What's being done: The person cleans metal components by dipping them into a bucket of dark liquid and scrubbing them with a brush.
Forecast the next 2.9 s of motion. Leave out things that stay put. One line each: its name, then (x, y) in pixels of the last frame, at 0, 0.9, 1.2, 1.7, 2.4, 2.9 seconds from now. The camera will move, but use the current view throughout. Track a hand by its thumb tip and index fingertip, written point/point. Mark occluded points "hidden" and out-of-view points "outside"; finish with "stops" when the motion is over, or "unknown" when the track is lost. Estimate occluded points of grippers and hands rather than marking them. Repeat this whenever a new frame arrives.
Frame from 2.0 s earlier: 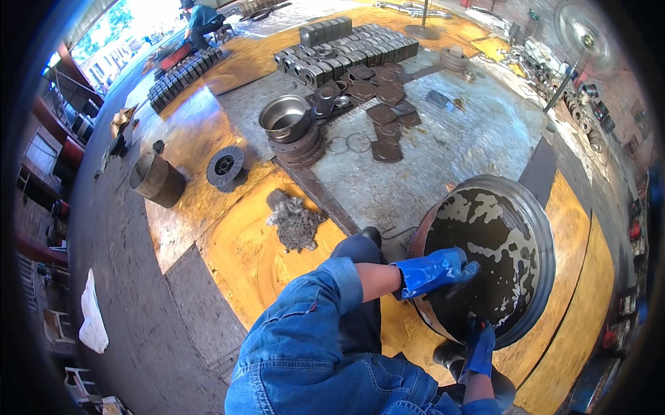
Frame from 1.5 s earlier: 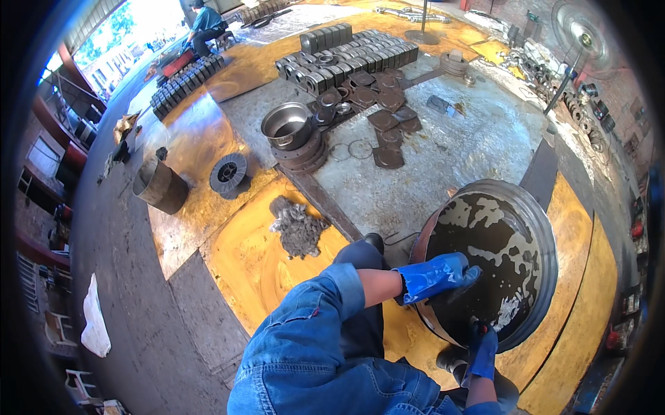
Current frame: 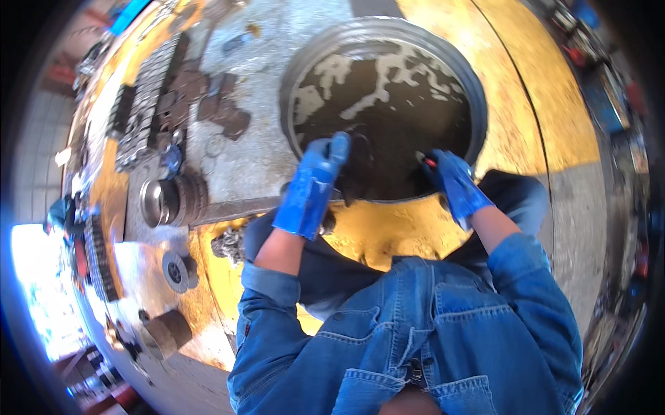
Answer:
red-handled brush: (427, 161) (426, 166) (425, 163) (419, 154) (421, 148) (423, 190)
left hand: (346, 134)/(345, 148) (211, 79)/(223, 83) (349, 139)/(346, 138) (360, 155)/(349, 161) (361, 149)/(349, 155) (371, 175)/(364, 184)
right hand: (424, 160)/(430, 162) (424, 164)/(424, 159) (423, 161)/(424, 156) (417, 158)/(417, 145) (410, 150)/(411, 142) (413, 190)/(406, 176)

